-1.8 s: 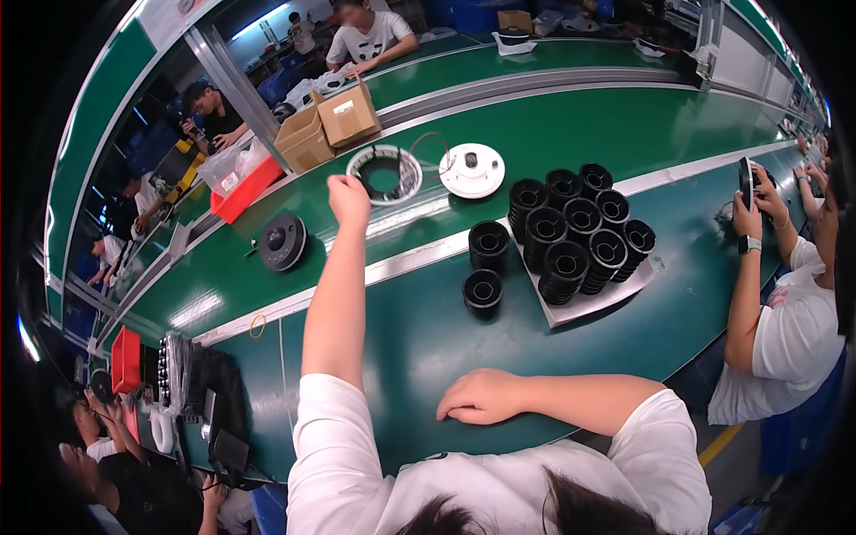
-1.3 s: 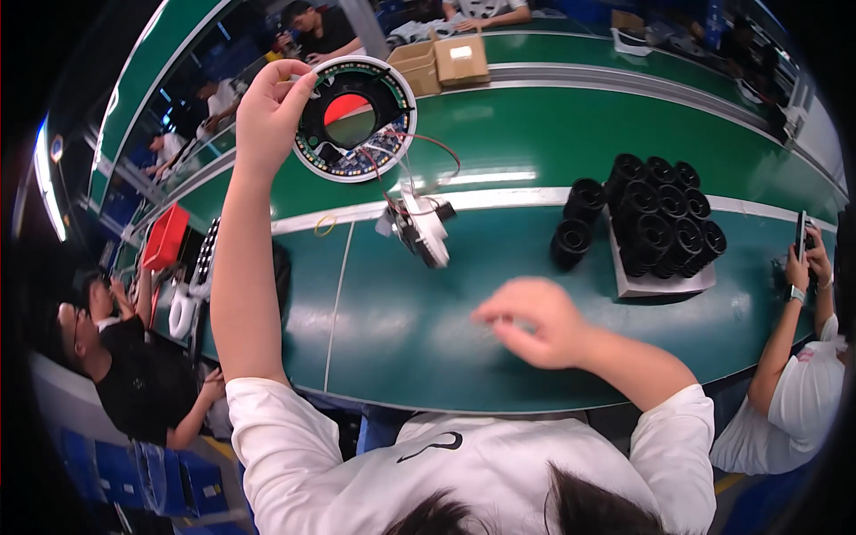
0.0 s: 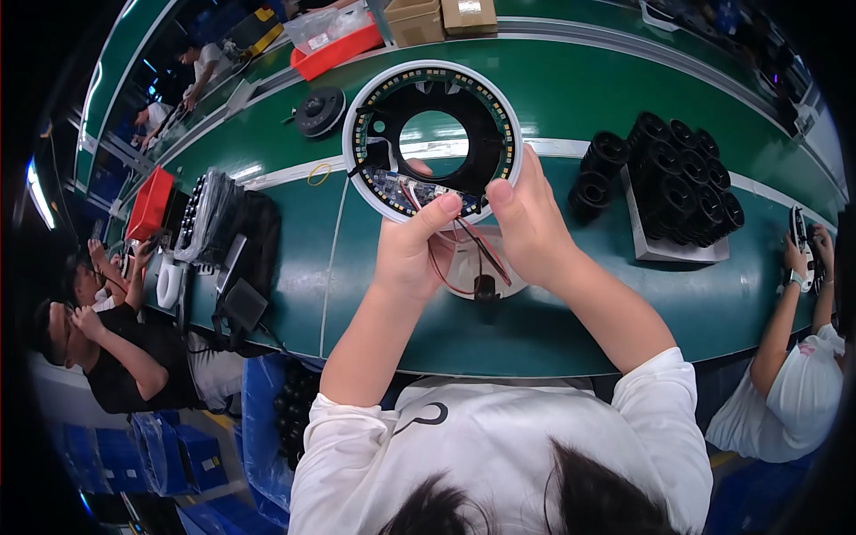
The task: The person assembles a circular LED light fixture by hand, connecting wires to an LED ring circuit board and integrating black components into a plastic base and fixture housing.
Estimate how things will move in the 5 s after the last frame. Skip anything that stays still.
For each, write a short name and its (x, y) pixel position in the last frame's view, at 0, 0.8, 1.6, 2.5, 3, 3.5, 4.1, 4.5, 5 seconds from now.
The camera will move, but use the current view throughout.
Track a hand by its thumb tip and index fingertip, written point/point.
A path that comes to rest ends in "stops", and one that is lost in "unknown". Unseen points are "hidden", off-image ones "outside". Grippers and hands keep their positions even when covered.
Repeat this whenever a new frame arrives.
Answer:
LED ring housing with white rim: (432, 142) (393, 167) (407, 170) (421, 148) (422, 167) (417, 170) (466, 186) (478, 194) (479, 196)
white round base with motor: (479, 267) (481, 287) (514, 275) (482, 284) (466, 292) (474, 280) (493, 290) (498, 294) (505, 296)
black plastic cup insert: (593, 190) (593, 190) (593, 190) (593, 190) (593, 190) (593, 190) (593, 190) (594, 191) (565, 158)
left hand: (456, 201)/(426, 167) (437, 201)/(396, 187) (444, 226)/(403, 194) (440, 209)/(412, 165) (427, 218)/(409, 181) (423, 216)/(405, 183) (469, 240)/(445, 199) (481, 248)/(459, 206) (487, 255)/(462, 213)
right hand: (497, 183)/(484, 153) (459, 247)/(456, 239) (492, 226)/(482, 216) (480, 200)/(458, 189) (492, 269)/(475, 238) (540, 284)/(547, 278) (558, 339)/(562, 322) (601, 216)/(603, 202) (575, 201)/(580, 191)

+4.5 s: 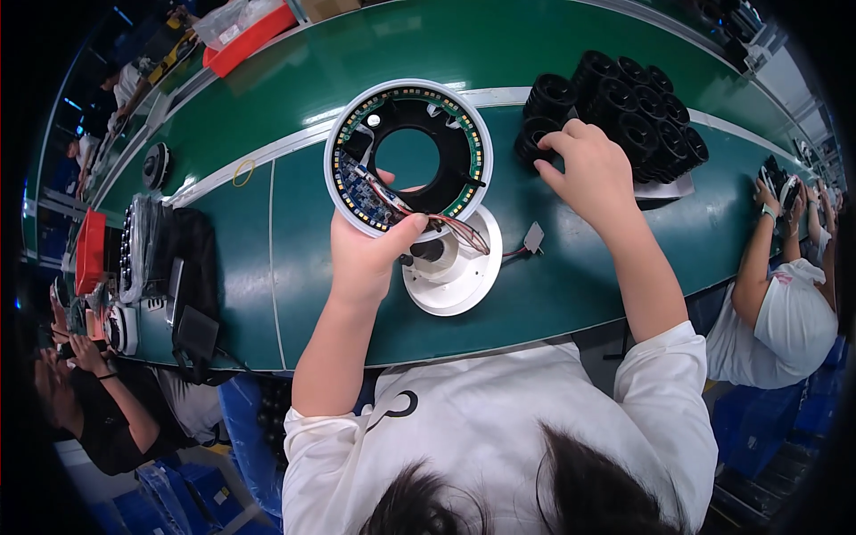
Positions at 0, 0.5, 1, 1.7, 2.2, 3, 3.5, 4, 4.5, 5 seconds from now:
LED ring housing with white rim: (408, 160) (413, 164) (404, 163) (390, 148) (358, 238) (429, 252) (440, 249) stops
white round base with motor: (452, 262) (454, 262) (449, 271) (438, 266) (511, 210) (457, 252) (529, 256) (494, 267) (501, 262) (492, 255)
black plastic cup insert: (540, 138) (501, 104) (393, 163) (384, 150) (359, 243) (418, 251) (449, 256) hidden hidden hidden
left hand: (423, 220)/(391, 178) (430, 227)/(396, 185) (428, 227)/(389, 178) (412, 210)/(371, 160) (413, 303)/(340, 251) (468, 297)/(434, 258) (490, 304)/(439, 260) (503, 318)/(433, 261) (488, 342)/(447, 257) (490, 336)/(456, 255)
right hand: (551, 163)/(551, 149) (522, 152)/(526, 139) (452, 201)/(423, 180) (489, 277)/(467, 302) (499, 243)/(468, 225) (499, 279)/(524, 261) (545, 304)/(569, 215) (523, 279)/(557, 186) (536, 276)/(561, 187) (538, 271)/(549, 188)

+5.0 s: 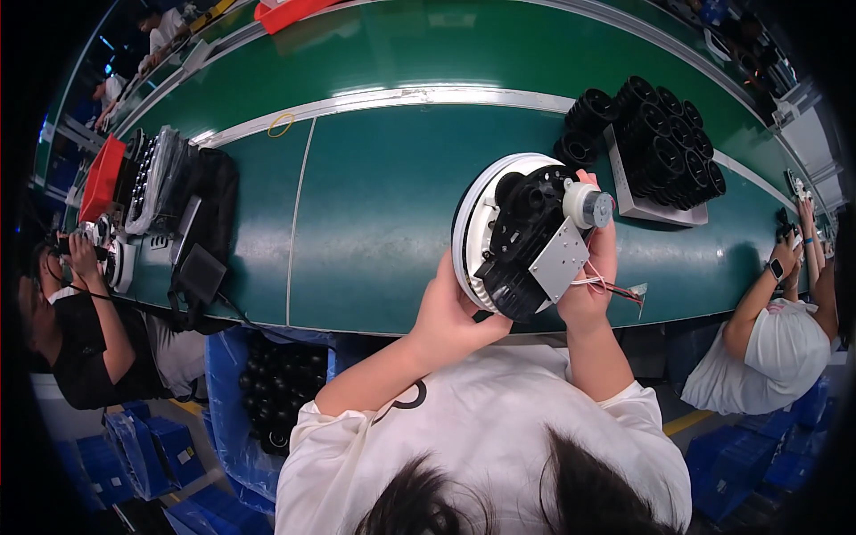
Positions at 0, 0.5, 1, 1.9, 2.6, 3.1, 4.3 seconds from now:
LED ring housing with white rim: (475, 225) (495, 214) (543, 245) (563, 252) (552, 263) (534, 249) (373, 23)
white round base with motor: (527, 238) (528, 248) (514, 249) (537, 250) (538, 267) (520, 253) (385, 27)
left hand: (510, 317)/(490, 234) (471, 288)/(479, 218) (412, 241)/(465, 219) (439, 247)/(482, 226) (447, 262)/(468, 227) (436, 261)/(455, 227) (377, 50)/(362, 26)
right hand: (571, 258)/(587, 186) (539, 279)/(573, 202) (565, 241)/(539, 197) (552, 249)/(506, 228) (573, 267)/(544, 229) (565, 257)/(529, 225) (495, 262)/(480, 256)

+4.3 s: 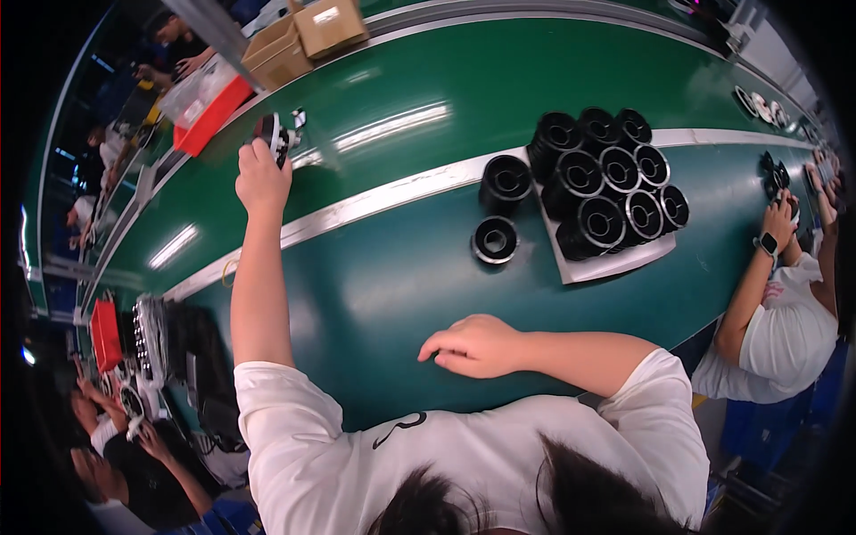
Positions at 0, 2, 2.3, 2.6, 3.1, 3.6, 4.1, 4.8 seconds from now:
LED ring housing with white rim: (269, 138) (197, 203) stops
white round base with motor: (281, 139) (208, 203) stops
short stack of black cups: (495, 241) (491, 161) (494, 165) (493, 166) (507, 172) stops
left hand: (287, 159)/(261, 144) (495, 196)/(477, 151) (500, 205)/(482, 153) (501, 206)/(476, 146) (425, 231)/(397, 188) (434, 242)/(425, 225) (443, 213)/(440, 206) (449, 206)/(444, 193)
right hand: (443, 362)/(429, 358) (431, 369)/(416, 369) (431, 369)/(416, 370) (433, 370)/(417, 370) (436, 370)/(422, 370) (460, 348)/(448, 347) (464, 313)/(455, 313) (461, 304)/(454, 305)

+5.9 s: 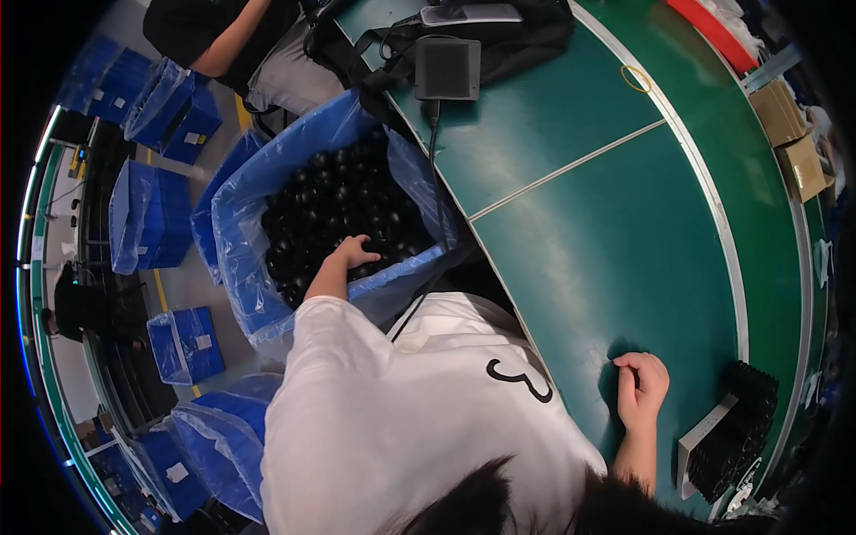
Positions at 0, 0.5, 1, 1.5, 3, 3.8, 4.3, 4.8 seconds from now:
left hand: (378, 259)/(367, 238) (376, 268)/(373, 248) (382, 268)/(374, 245) (388, 263)/(385, 261) (353, 252)/(363, 251) (354, 244)/(359, 237) (335, 178)/(340, 134) (688, 346)/(709, 332)
right hand: (627, 366)/(624, 365) (636, 370)/(633, 366) (636, 368)/(632, 363) (632, 369)/(627, 363) (611, 346)/(605, 339) (610, 341)/(606, 332) (597, 338)/(593, 326) (660, 366)/(712, 343)

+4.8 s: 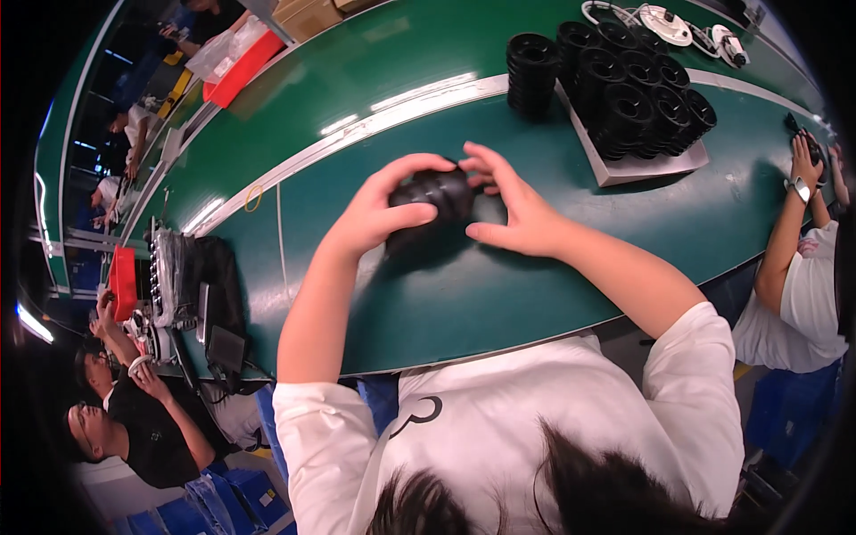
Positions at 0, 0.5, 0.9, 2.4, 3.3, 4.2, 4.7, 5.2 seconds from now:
stack of black cups: (431, 203) (471, 204) (479, 213) (468, 221) (461, 220) (504, 195) (516, 199) (486, 191)
left hand: (426, 220)/(439, 173) (472, 231)/(478, 147) (479, 246)/(489, 161) (462, 253)/(448, 192) (463, 249)/(441, 197) (493, 211)/(501, 175) (508, 220)/(538, 161) (504, 241)/(468, 159)
right hand: (474, 233)/(465, 158) (497, 241)/(475, 167) (491, 242)/(482, 178) (487, 242)/(466, 191) (486, 247)/(467, 190) (500, 236)/(501, 175) (503, 235)/(502, 179) (508, 234)/(501, 178)

